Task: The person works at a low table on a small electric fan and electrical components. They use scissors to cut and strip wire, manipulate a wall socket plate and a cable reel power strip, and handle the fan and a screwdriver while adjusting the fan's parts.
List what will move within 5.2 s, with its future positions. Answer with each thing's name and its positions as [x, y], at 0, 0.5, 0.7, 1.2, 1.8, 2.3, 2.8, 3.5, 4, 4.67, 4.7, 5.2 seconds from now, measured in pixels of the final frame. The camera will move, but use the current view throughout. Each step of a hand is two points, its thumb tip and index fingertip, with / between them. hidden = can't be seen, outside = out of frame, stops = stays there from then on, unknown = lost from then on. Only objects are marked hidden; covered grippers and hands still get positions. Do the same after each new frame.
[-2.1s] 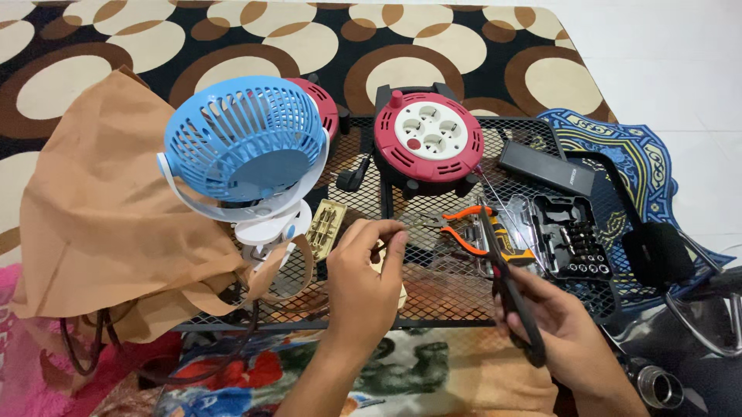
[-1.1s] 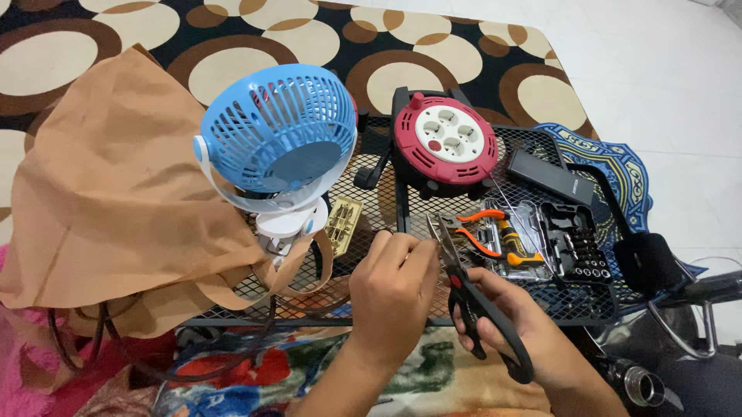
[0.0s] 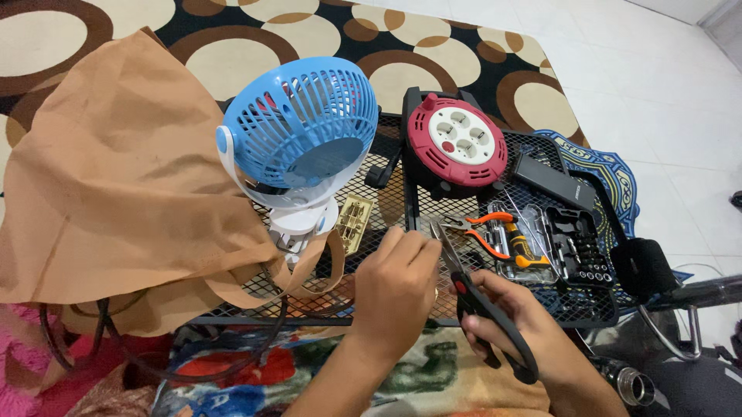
black-handled scissors: [470, 295] [476, 295] [479, 297] [494, 293] [499, 295] [505, 299] [492, 300] [479, 285] [484, 284] [476, 266] [472, 266] [463, 271]
dark electrical cable: [438, 242] [449, 246] [445, 237] [471, 243] [483, 243] [489, 254] [463, 246] [441, 231] [450, 233] [439, 243] [441, 246] [457, 268]
left hand: [435, 262]/[435, 255] [441, 271]/[446, 257] [439, 259]/[441, 247] [463, 266]/[467, 257] [476, 263]/[480, 254] [480, 274]/[486, 265] [458, 273]/[464, 261] [433, 251]/[436, 244] [447, 251]/[446, 249] [439, 247]/[433, 244] [440, 250]/[435, 247] [456, 271]/[450, 267]
right hand: [463, 320]/[457, 299] [474, 317]/[466, 298] [476, 319]/[474, 308] [494, 318]/[483, 297] [501, 318]/[495, 305] [511, 320]/[490, 282] [495, 324]/[475, 292] [478, 310]/[469, 292] [481, 306]/[472, 291] [476, 292]/[484, 257] [474, 293]/[481, 256] [485, 285]/[495, 238]

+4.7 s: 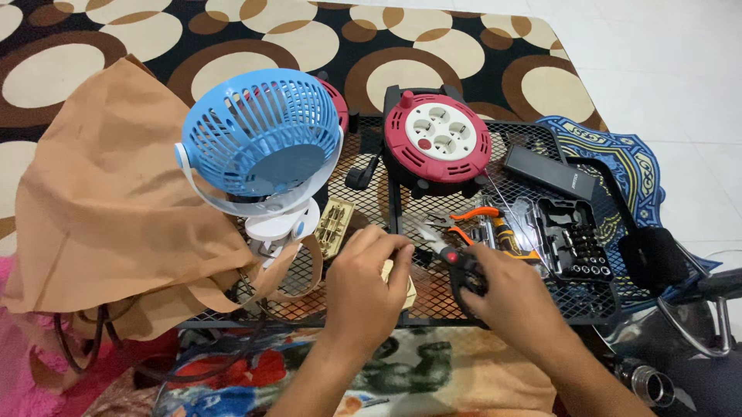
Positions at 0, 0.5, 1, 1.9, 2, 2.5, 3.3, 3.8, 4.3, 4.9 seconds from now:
black-handled scissors: [458, 263] [443, 269] [443, 269] [443, 269] [443, 269] [449, 267] [495, 282] [482, 297] [479, 292] [476, 293]
dark electrical cable: [410, 244] [424, 267] [432, 279] [423, 274] [423, 269] [409, 256] [411, 242] [441, 236] [451, 240] [452, 246]
left hand: [409, 249]/[405, 246] [422, 270]/[418, 266] [417, 289]/[418, 279] [408, 282]/[409, 273] [407, 275]/[411, 265] [406, 259]/[405, 254] [412, 248]/[411, 238] [437, 242]/[434, 235] [447, 249]/[445, 240] [449, 254]/[448, 245]
right hand: [461, 291]/[468, 252] [458, 283]/[467, 234] [449, 279]/[446, 271] [438, 268]/[439, 268] [443, 268]/[443, 262] [456, 312]/[467, 283] [512, 321]/[497, 258] [505, 330]/[467, 294] [497, 314]/[452, 280] [477, 315]/[457, 274]

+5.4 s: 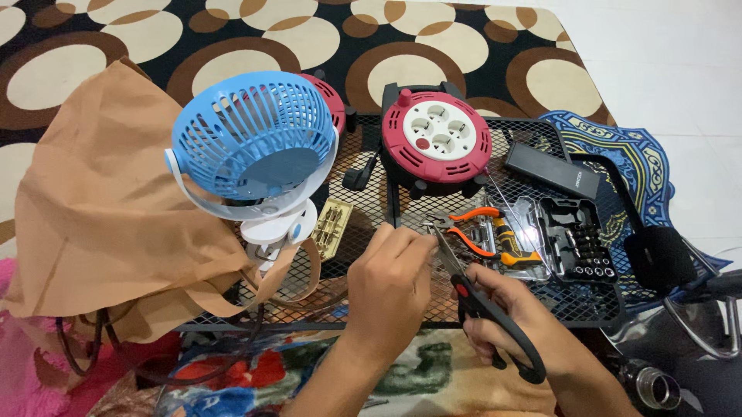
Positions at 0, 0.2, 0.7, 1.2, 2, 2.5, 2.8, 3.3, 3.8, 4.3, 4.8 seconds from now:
black-handled scissors: [470, 297] [468, 299] [460, 298] [449, 297] [452, 299] [460, 302] [464, 300] [464, 300] [458, 300] [458, 299] [451, 299]
dark electrical cable: [436, 239] [430, 240] [420, 241] [408, 244] [400, 244] [414, 244] [423, 242] [425, 242] [419, 242] stops
left hand: [427, 256]/[434, 241] [424, 253]/[426, 239] [412, 257]/[417, 242] [402, 258]/[404, 243] [399, 254]/[395, 246] [414, 262]/[409, 251] [422, 256]/[417, 249] [424, 253]/[420, 244] [417, 252]/[414, 243] [413, 251]/[412, 242] [410, 256]/[409, 247]
right hand: [465, 325]/[449, 288] [462, 329]/[441, 287] [454, 328]/[443, 296] [445, 321]/[429, 285] [443, 329]/[443, 303] [453, 333]/[450, 306] [452, 328]/[450, 301] [451, 329]/[453, 304] [446, 330]/[448, 304] [448, 327]/[445, 302] [437, 321]/[438, 303]

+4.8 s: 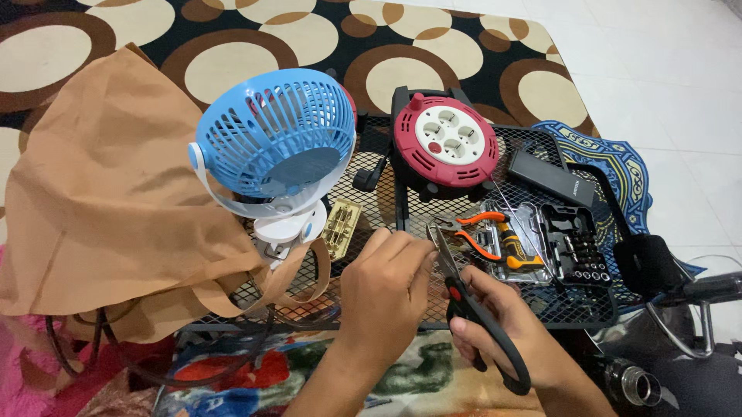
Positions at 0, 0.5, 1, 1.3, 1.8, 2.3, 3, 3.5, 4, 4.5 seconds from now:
black-handled scissors: [464, 301] [462, 302] [451, 296] [450, 297] [451, 296] [456, 296] [457, 302] [461, 300] [472, 300] [484, 299]
dark electrical cable: [435, 248] [428, 247] [419, 248] [412, 240] [418, 251] [422, 249] [415, 246] [418, 247] [429, 243] [448, 245]
left hand: [431, 260]/[431, 251] [425, 257]/[424, 250] [416, 253]/[412, 251] [408, 248]/[407, 248] [415, 256]/[412, 252] [418, 255]/[415, 255] [413, 255]/[411, 248] [413, 262]/[414, 253] [428, 251]/[425, 249] [447, 255]/[441, 253]
right hand: [449, 322]/[448, 305] [451, 327]/[444, 296] [446, 318]/[445, 300] [444, 323]/[448, 305] [456, 320]/[440, 286] [457, 323]/[445, 286] [450, 328]/[452, 307] [457, 325]/[449, 289] [461, 325]/[467, 307] [471, 326]/[473, 312]

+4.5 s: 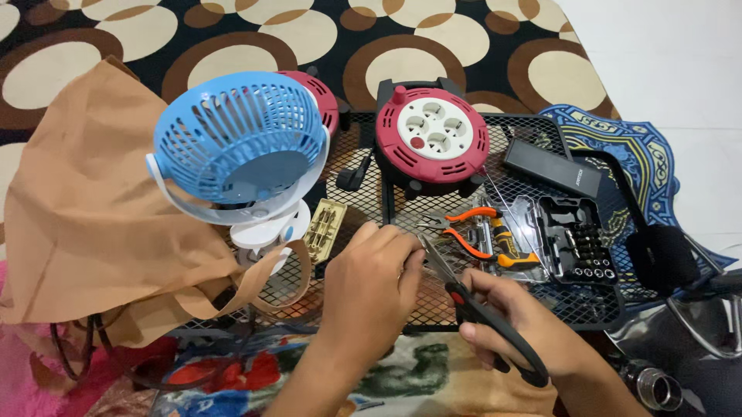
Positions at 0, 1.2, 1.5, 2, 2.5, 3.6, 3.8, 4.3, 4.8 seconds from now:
black-handled scissors: [466, 301] [459, 303] [456, 302] [454, 301] [455, 302] [433, 267] [421, 270] stops
dark electrical cable: [422, 246] [423, 241] [420, 242] [419, 247] [418, 248] [371, 261] [378, 267] [416, 284] [414, 284]
left hand: [421, 256]/[415, 254] [417, 270]/[421, 254] [413, 273]/[419, 255] [408, 277]/[416, 255] [408, 277]/[416, 255] [366, 266]/[367, 262] [373, 274]/[374, 267] [395, 295]/[392, 284] [397, 298]/[395, 290]
right hand: [456, 329]/[461, 314] [448, 329]/[451, 312] [443, 326]/[452, 313] [438, 324]/[443, 309] [442, 326]/[446, 311] [439, 298]/[439, 255] [434, 275]/[433, 240] [429, 280]/[430, 283] [431, 284]/[429, 284]

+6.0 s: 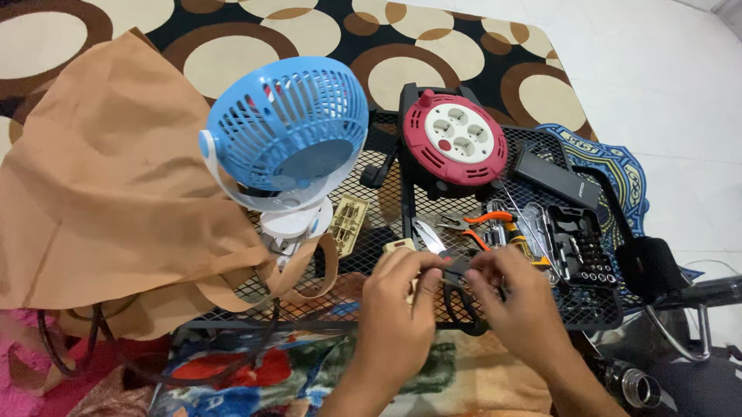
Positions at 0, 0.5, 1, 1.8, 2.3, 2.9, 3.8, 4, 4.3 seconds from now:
black-handled scissors: [452, 271] [455, 265] [504, 285] [496, 297] [489, 298] [488, 298] [485, 298] [477, 304] [463, 299]
dark electrical cable: [448, 269] [433, 256] [428, 249] [467, 251] [467, 249] [467, 249] [453, 246] [438, 241] [432, 244]
left hand: [440, 268]/[440, 266] [433, 262]/[430, 257] [425, 255]/[421, 251] [466, 267]/[464, 255] [465, 263]/[465, 249] [466, 264]/[466, 253] [448, 268]/[450, 250] [436, 262]/[435, 247] [427, 273]/[429, 248]
right hand: [469, 276]/[479, 267] [456, 305]/[463, 264] [506, 311]/[495, 259] [495, 329]/[467, 293] [487, 329]/[466, 290] [486, 332]/[467, 285] [479, 329]/[458, 300] [471, 339]/[455, 308] [460, 331]/[442, 301]

